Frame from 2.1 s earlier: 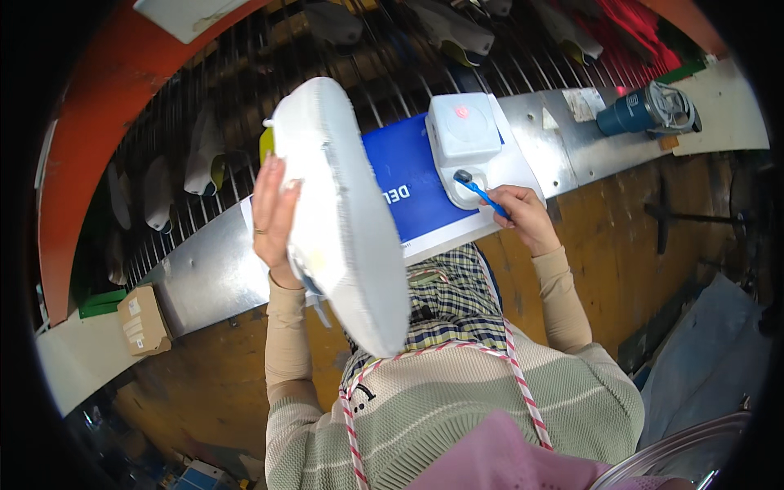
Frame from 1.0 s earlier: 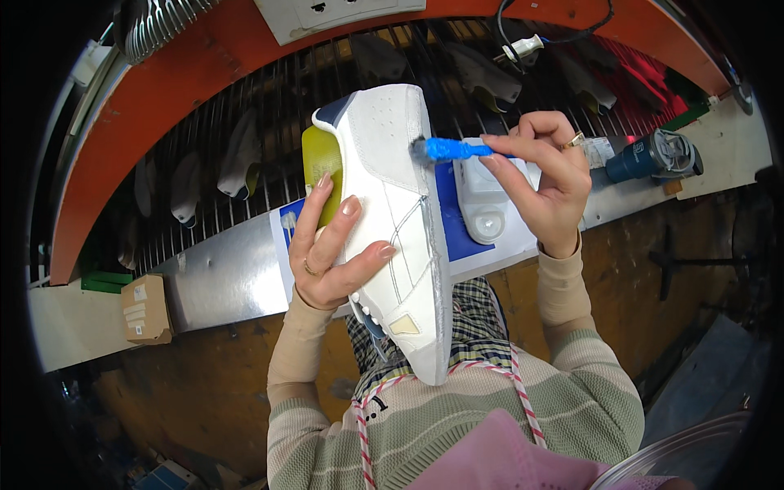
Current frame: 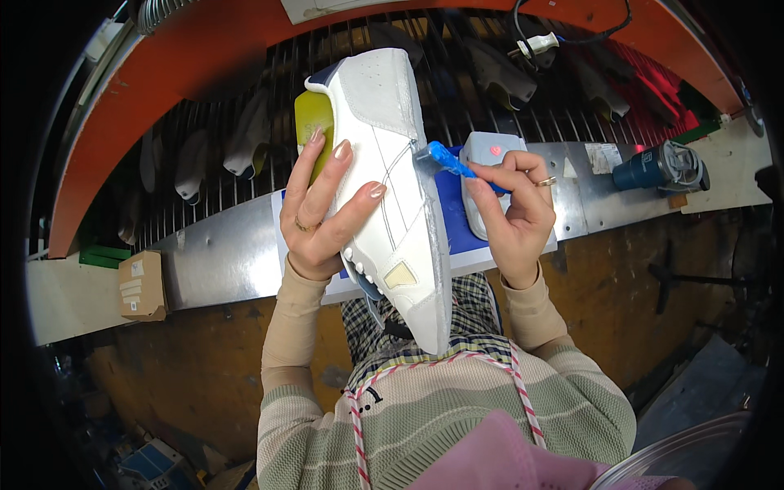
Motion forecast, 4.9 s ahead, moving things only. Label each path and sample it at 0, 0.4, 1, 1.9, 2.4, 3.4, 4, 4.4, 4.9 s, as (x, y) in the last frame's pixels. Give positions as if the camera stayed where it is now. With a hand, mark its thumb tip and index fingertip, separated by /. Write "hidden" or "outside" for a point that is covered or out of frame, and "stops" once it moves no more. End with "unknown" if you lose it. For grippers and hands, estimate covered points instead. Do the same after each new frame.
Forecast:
white sneaker on a green last: (386, 196) (392, 199) (381, 188) (375, 185) (381, 188) (404, 199) (392, 194) (396, 189) (398, 164)
blue toothbrush: (456, 165) (463, 127) (465, 199) (462, 195) (458, 179) (529, 223) (518, 224) (518, 227) (490, 220)
left hand: (383, 199)/(384, 187) (390, 209)/(391, 196) (381, 195)/(374, 179) (382, 185)/(369, 165) (379, 178)/(362, 151) (397, 199)/(397, 172) (380, 186)/(368, 152) (381, 178)/(368, 144) (378, 153)/(378, 119)
right hand: (466, 185)/(475, 168) (479, 145)/(491, 125) (489, 206)/(489, 193) (484, 204)/(489, 182) (470, 208)/(473, 195) (479, 247)/(474, 167) (524, 234)/(527, 222) (521, 234)/(525, 229) (496, 241)/(496, 226)

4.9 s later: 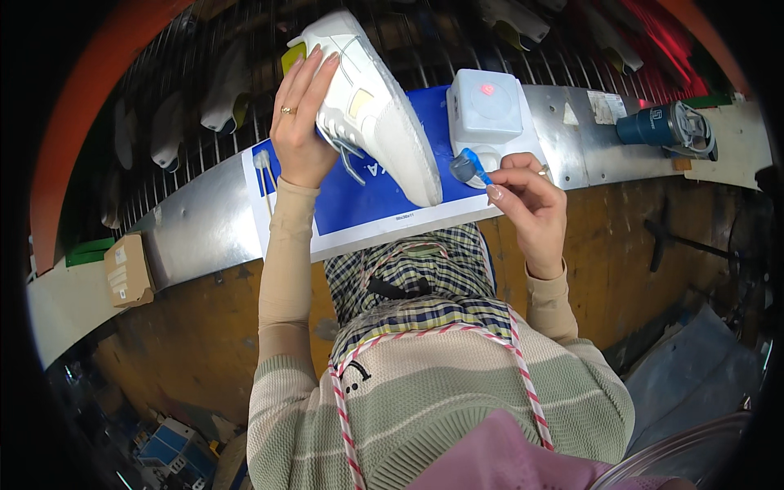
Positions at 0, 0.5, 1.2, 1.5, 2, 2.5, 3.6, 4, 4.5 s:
white sneaker on a green last: (368, 108) (357, 114) (353, 129) (352, 131) (373, 162) (377, 183) (327, 148) (387, 166) (388, 181)
blue toothbrush: (478, 169) (453, 149) (449, 161) (456, 182) (459, 185) (443, 194) (500, 170) (442, 111) (461, 60)
left hand: (345, 96)/(340, 58) (336, 108)/(328, 66) (326, 122)/(319, 75) (328, 130)/(319, 79) (352, 185)/(346, 119) (354, 239)/(354, 193) (307, 157)/(298, 127) (371, 207)/(360, 144) (380, 245)/(352, 148)
right hand: (485, 194)/(485, 177) (470, 166)/(472, 146) (472, 175)/(474, 149) (477, 190)/(478, 161) (480, 184)/(483, 155) (467, 188)/(463, 159) (510, 174)/(500, 178) (452, 141)/(456, 125) (480, 82)/(490, 64)

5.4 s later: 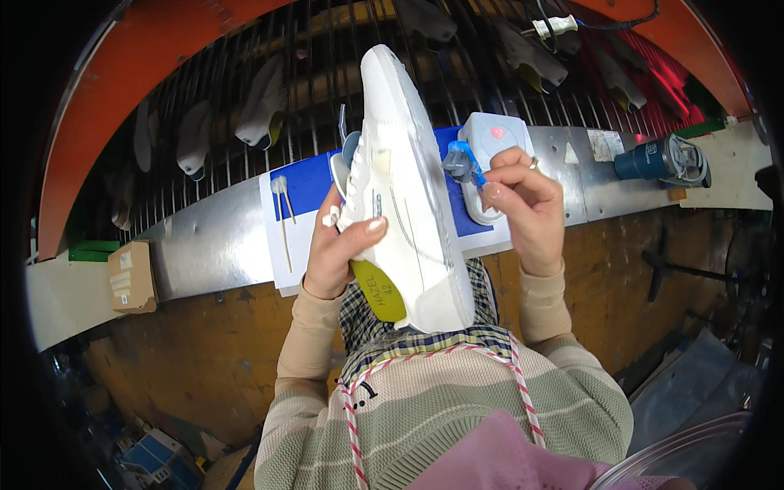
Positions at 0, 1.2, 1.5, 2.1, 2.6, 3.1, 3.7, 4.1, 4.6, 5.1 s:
white sneaker on a green last: (404, 196) (407, 211) (396, 209) (386, 210) (386, 214) (383, 217) (358, 212) (354, 217) (365, 215) (361, 227)
blue toothbrush: (469, 164) (465, 127) (464, 167) (459, 199) (460, 191) (450, 181) (499, 202) (505, 214) (464, 220) (419, 195)
left hand: (379, 224)/(372, 169) (383, 229)/(368, 176) (363, 224)/(362, 176) (341, 203)/(351, 171) (330, 206)/(353, 177) (327, 209)/(349, 180) (299, 195)/(326, 172) (301, 203)/(326, 182) (314, 197)/(342, 178) (315, 210)/(333, 185)
right hand: (478, 195)/(478, 181) (490, 149)/(500, 128) (490, 178)/(497, 156) (480, 219)/(486, 198) (481, 203)/(488, 181) (476, 196)/(486, 172) (514, 219)/(520, 213) (510, 221)/(517, 218) (481, 238)/(478, 233) (448, 208)/(454, 190)

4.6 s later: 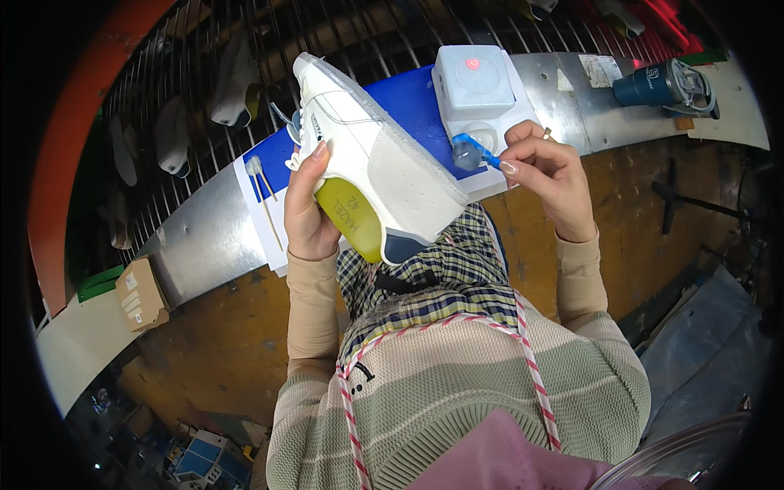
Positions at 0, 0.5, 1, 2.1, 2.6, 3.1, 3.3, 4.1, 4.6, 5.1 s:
white sneaker on a green last: (371, 162) (332, 180) (310, 190) (357, 232) (362, 238) (232, 185) (225, 202) (294, 36) (301, 30) (303, 16)
blue toothbrush: (481, 152) (431, 127) (436, 141) (345, 192) (333, 223) (350, 245) (342, 11) (426, 21) (423, 27) (408, 32)
left hand: (312, 153)/(339, 128) (316, 165)/(331, 138) (295, 166)/(331, 138) (371, 215)/(427, 216) (386, 218)/(438, 243) (274, 148)/(334, 120) (277, 160)/(332, 123) (302, 56)/(327, 41) (316, 57)/(333, 46) (250, 61)/(239, 53)
right hand: (502, 169)/(498, 164) (465, 138)/(469, 117) (465, 145)/(463, 119) (375, 156)/(342, 134) (353, 177)/(316, 148) (384, 206)/(356, 184) (373, 30)/(382, 11) (434, 31)/(437, 32) (432, 35)/(437, 37) (425, 43)/(429, 42)

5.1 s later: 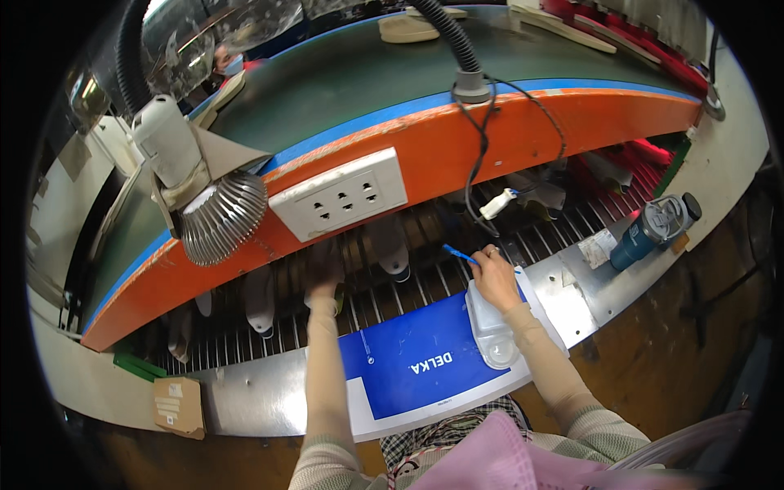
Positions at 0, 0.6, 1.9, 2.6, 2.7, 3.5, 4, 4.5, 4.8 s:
blue toothbrush: (461, 255) (458, 258) (449, 334) (527, 352) (523, 350) (480, 309) (457, 281) (455, 297) (456, 321)
white sneaker on a green last: (325, 269) (304, 285) (371, 379) (367, 386) (369, 376) (417, 370) (408, 366) stops
left hand: (337, 258)/(326, 247) (295, 290)/(306, 277) (352, 400)/(363, 371) (327, 420)/(352, 376) (344, 415)/(356, 374) (411, 368)/(404, 360) (408, 372)/(416, 379) (405, 377)/(413, 386) (407, 376)/(409, 381)
right hand: (473, 263)/(476, 262) (472, 266)/(473, 264) (430, 361)/(427, 348) (528, 355)/(532, 352) (525, 354)/(529, 350) (490, 332)/(485, 327) (470, 296)/(472, 283) (475, 304)/(474, 288) (470, 316)/(468, 299)

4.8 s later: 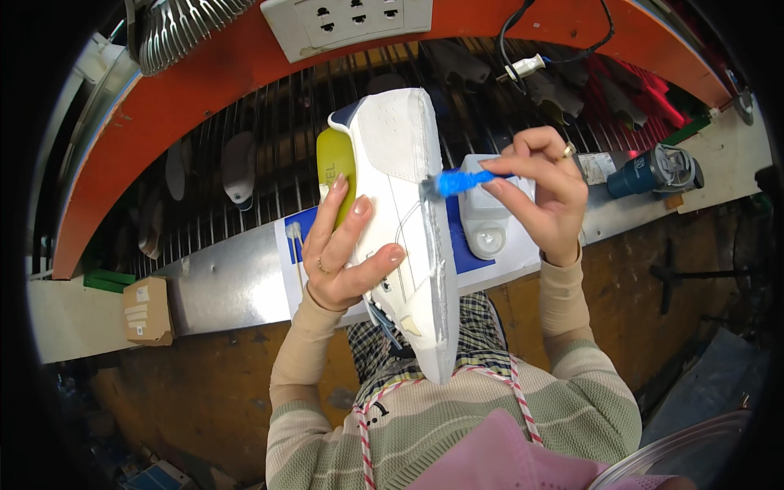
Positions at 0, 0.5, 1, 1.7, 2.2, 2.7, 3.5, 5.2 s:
blue toothbrush: (469, 180) (470, 132) (460, 144) (452, 191) (464, 156) (473, 221) (467, 194) (456, 198)
white sneaker on a green last: (402, 227) (402, 225) (409, 233) (388, 212) (394, 216) (387, 209) stops
left hand: (398, 245)/(406, 246) (400, 242)/(412, 243) (396, 240)/(391, 236) (383, 216)/(394, 210) (391, 225)/(404, 221) (383, 216)/(393, 205) (379, 212)/(392, 193) (360, 203)/(363, 159)
right hand: (485, 178)/(488, 155) (493, 146)/(497, 125) (471, 163)/(472, 142) (465, 216)/(470, 198) (486, 175)/(495, 156) (487, 224)/(489, 203) (490, 207)/(494, 189) (480, 215)/(483, 197)

